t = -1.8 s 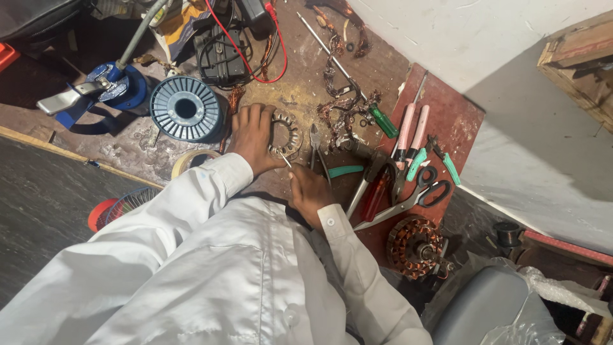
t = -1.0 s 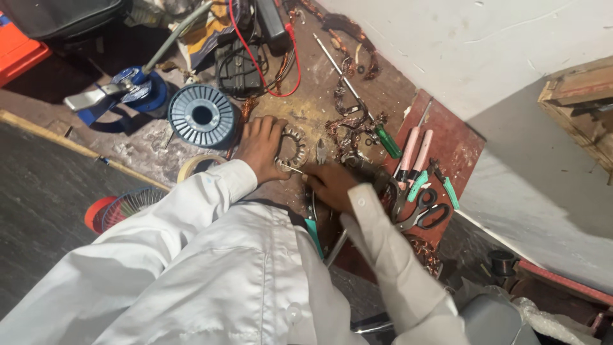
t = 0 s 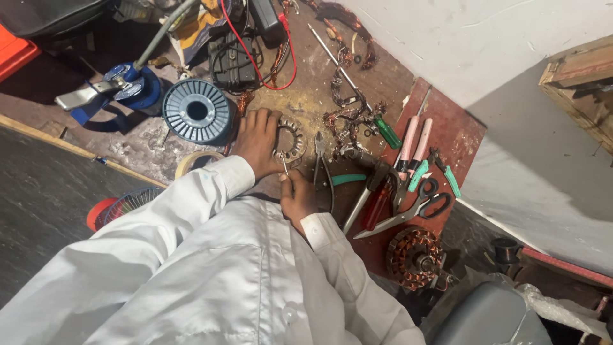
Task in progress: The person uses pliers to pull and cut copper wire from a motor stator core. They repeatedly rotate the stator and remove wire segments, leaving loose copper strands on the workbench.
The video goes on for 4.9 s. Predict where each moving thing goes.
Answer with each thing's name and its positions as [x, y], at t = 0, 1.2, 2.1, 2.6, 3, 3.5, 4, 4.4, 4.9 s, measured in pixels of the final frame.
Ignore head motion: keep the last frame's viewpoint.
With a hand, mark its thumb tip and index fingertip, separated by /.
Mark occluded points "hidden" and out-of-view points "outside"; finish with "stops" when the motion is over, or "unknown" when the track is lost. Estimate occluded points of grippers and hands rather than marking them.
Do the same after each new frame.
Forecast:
small green-handled screwdriver: [286, 172] [292, 166] [325, 130] stops
metal-handled hammer: [364, 198] [364, 198] [364, 198] [364, 198] [368, 199] [376, 212] [316, 181] [309, 187] [320, 183]
right hand: [283, 175]/[282, 173] [294, 187]/[297, 171] [318, 167]/[335, 159] [305, 212]/[341, 201] [347, 205]/[371, 209] [367, 199]/[367, 193] [306, 198]/[312, 188] [314, 205]/[312, 180] [315, 202]/[318, 173]

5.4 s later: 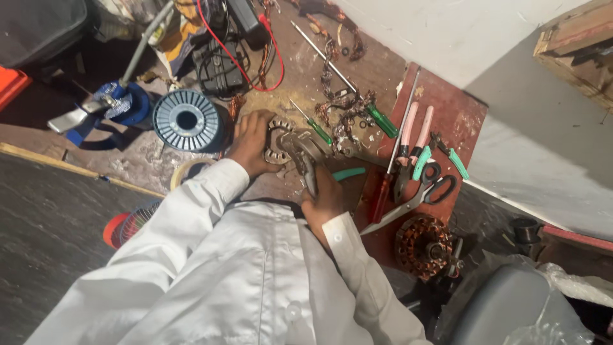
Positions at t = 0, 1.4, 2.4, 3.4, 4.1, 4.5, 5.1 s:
small green-handled screwdriver: [312, 124] [312, 124] [312, 124] [314, 118] [324, 157] [313, 153] [305, 150]
metal-handled hammer: [307, 171] [332, 187] [371, 175] stops
left hand: [279, 169]/[273, 113] [280, 174]/[276, 113] [285, 135]/[290, 126] [273, 140]/[276, 114] [280, 132]/[273, 102] [278, 122]/[267, 106] [281, 118]/[268, 107]
right hand: [309, 194]/[311, 170] [327, 200]/[334, 187] [303, 154]/[301, 142] [325, 131]/[325, 118] [318, 168]/[317, 167] [305, 160]/[307, 157] [296, 157]/[297, 156]

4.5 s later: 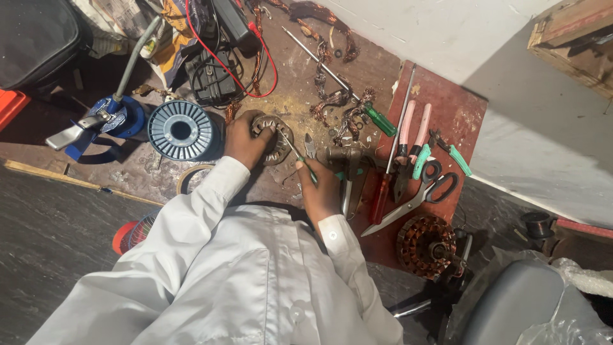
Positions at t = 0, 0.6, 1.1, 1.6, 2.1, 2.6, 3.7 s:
small green-handled screwdriver: [301, 159] [294, 157] [290, 150] [289, 152] [286, 152] [284, 153] [280, 158]
left hand: [271, 128]/[260, 113] [274, 124]/[261, 114] [271, 123]/[260, 113] [271, 123]/[260, 112] [256, 113]/[260, 112] [255, 113]/[259, 111] [267, 121]/[270, 112]
right hand: [298, 165]/[301, 162] [290, 162]/[292, 160] [290, 160]/[291, 164] [288, 160]/[289, 162] [287, 161]/[289, 166] [284, 161]/[287, 167] [279, 164]/[283, 172]

